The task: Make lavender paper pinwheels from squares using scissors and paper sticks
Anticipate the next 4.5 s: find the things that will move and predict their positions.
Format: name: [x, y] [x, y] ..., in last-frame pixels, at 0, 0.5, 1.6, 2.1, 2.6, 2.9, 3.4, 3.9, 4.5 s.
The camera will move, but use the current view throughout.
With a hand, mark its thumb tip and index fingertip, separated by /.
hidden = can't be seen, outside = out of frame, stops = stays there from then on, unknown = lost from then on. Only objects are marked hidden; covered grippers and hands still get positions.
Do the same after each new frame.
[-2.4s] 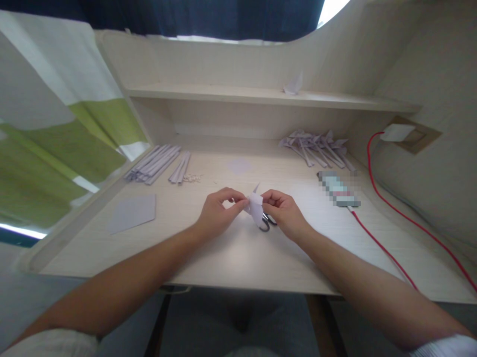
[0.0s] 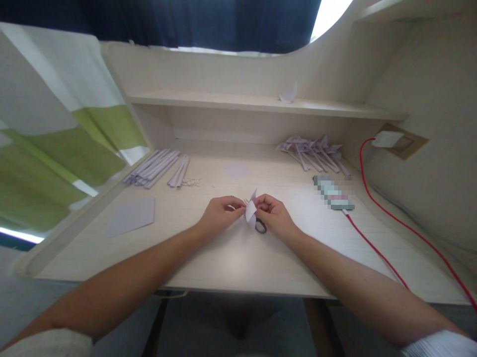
left hand: [246, 209]/[248, 210] [244, 208]/[245, 209] [242, 208]/[243, 209] [242, 208]/[243, 209] [242, 209]/[244, 210] [243, 208]/[244, 210] [243, 210]/[245, 211] [233, 205]/[242, 200] [183, 175]/[178, 174]

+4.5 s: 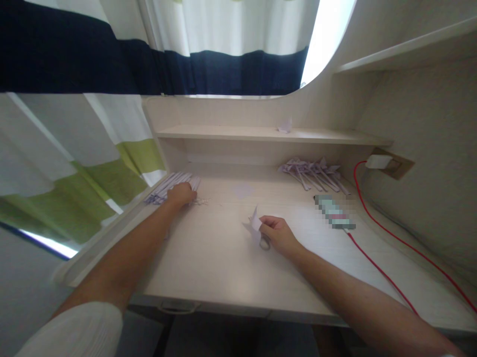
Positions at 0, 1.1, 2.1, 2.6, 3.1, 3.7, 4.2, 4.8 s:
rolled lavender paper stick: hidden [190, 187] [236, 223] [231, 224] stops
left hand: [194, 195]/[190, 194] [199, 184]/[193, 187] [239, 225]/[238, 233] [237, 225]/[235, 233] [235, 219]/[239, 227] [238, 221]/[242, 228] [239, 224]/[237, 230] [240, 224]/[241, 227]
right hand: [255, 226]/[256, 231] [256, 226]/[255, 230] [262, 221]/[261, 223] [265, 218]/[263, 221] [264, 219]/[263, 222] stops

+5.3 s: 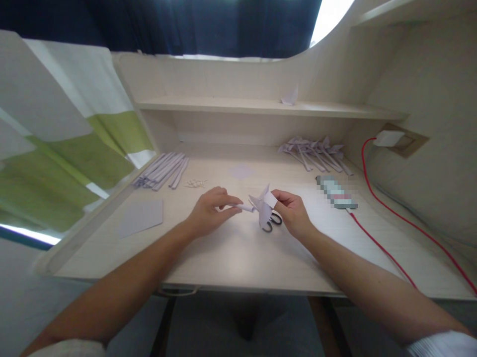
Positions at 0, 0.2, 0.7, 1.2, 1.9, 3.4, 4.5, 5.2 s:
rolled lavender paper stick: [230, 205] [237, 209] [222, 227] [217, 216] [219, 213] [220, 229] [223, 238] [235, 255]
left hand: [241, 211]/[242, 206] [240, 217]/[245, 212] [228, 238]/[222, 241] [227, 211]/[222, 212] [239, 202]/[241, 208] [244, 202]/[245, 212] [246, 208]/[245, 216] [248, 214]/[240, 214]
right hand: [266, 201]/[266, 205] [266, 200]/[266, 204] [268, 197]/[265, 199] [266, 199]/[264, 201] [265, 200]/[264, 204] [263, 207]/[262, 209] [261, 210]/[263, 214] [261, 211]/[262, 215]

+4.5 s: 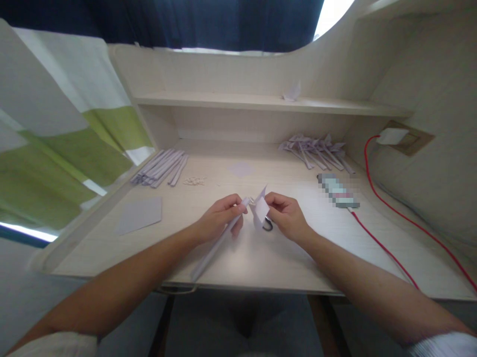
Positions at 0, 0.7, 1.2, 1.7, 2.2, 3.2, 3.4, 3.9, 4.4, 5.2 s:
rolled lavender paper stick: [222, 236] [235, 253] [247, 251] [228, 248] [223, 238] [238, 253] [232, 251] [223, 240] [221, 235] [221, 233]
left hand: [246, 206]/[245, 214] [248, 212]/[240, 212] [251, 217]/[242, 210] [249, 216]/[242, 207] [247, 208]/[244, 206] [248, 210]/[243, 207] [247, 210]/[245, 205] [247, 210]/[249, 202] [247, 209]/[246, 205] [248, 205]/[248, 206]

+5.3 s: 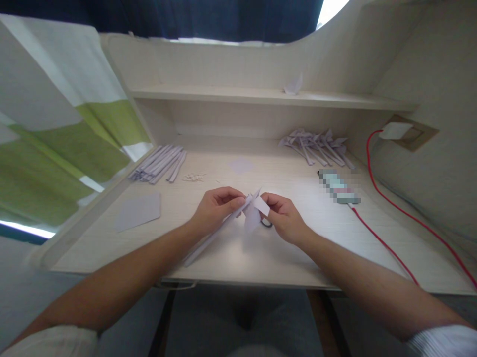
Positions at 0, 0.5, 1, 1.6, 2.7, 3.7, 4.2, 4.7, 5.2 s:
lavender paper pinwheel head: [256, 207] [254, 209] [253, 209] [255, 207] [257, 198] [230, 169] [234, 159] [244, 148] [265, 142]
rolled lavender paper stick: [220, 230] [217, 230] [214, 229] [219, 237] [221, 224] [235, 217] [242, 195] [252, 180] [272, 171]
left hand: [248, 201]/[247, 203] [247, 202]/[244, 208] [248, 202]/[243, 210] [248, 201]/[246, 206] [245, 202]/[242, 204] [233, 184]/[232, 188] [238, 178]/[238, 182] [243, 177]/[243, 181] [240, 185]/[240, 188]
right hand: [257, 210]/[260, 214] [255, 211]/[258, 215] [255, 210]/[256, 214] [254, 203]/[258, 212] [258, 198]/[259, 200] [243, 217]/[244, 221] [245, 215]/[251, 224] [256, 204]/[261, 213] [271, 189]/[275, 198]

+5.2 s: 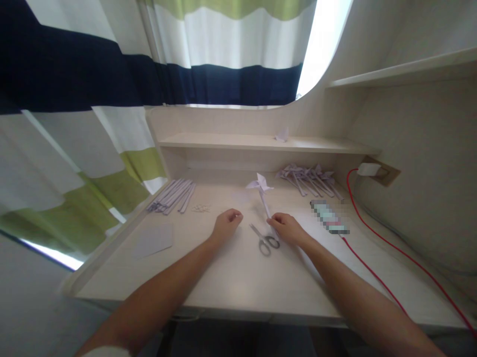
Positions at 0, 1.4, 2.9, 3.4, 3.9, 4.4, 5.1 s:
lavender paper pinwheel head: [261, 184] [290, 172] [292, 176] stops
rolled lavender paper stick: [267, 207] [297, 186] [297, 193] stops
rolled lavender paper stick: [189, 198] [189, 198] [189, 198] [189, 198] [188, 199] [189, 199] [253, 227]
left hand: [242, 216]/[242, 219] [236, 216]/[237, 218] [192, 204]/[189, 200] [190, 204]/[191, 201] [190, 203]/[184, 200] [193, 200]/[189, 202] [241, 238]/[240, 241]
right hand: [269, 219]/[273, 228] [299, 194]/[301, 198] [252, 227]/[256, 228] [255, 226]/[258, 229] [255, 227]/[257, 230] [254, 227]/[256, 230] [258, 211]/[255, 214]

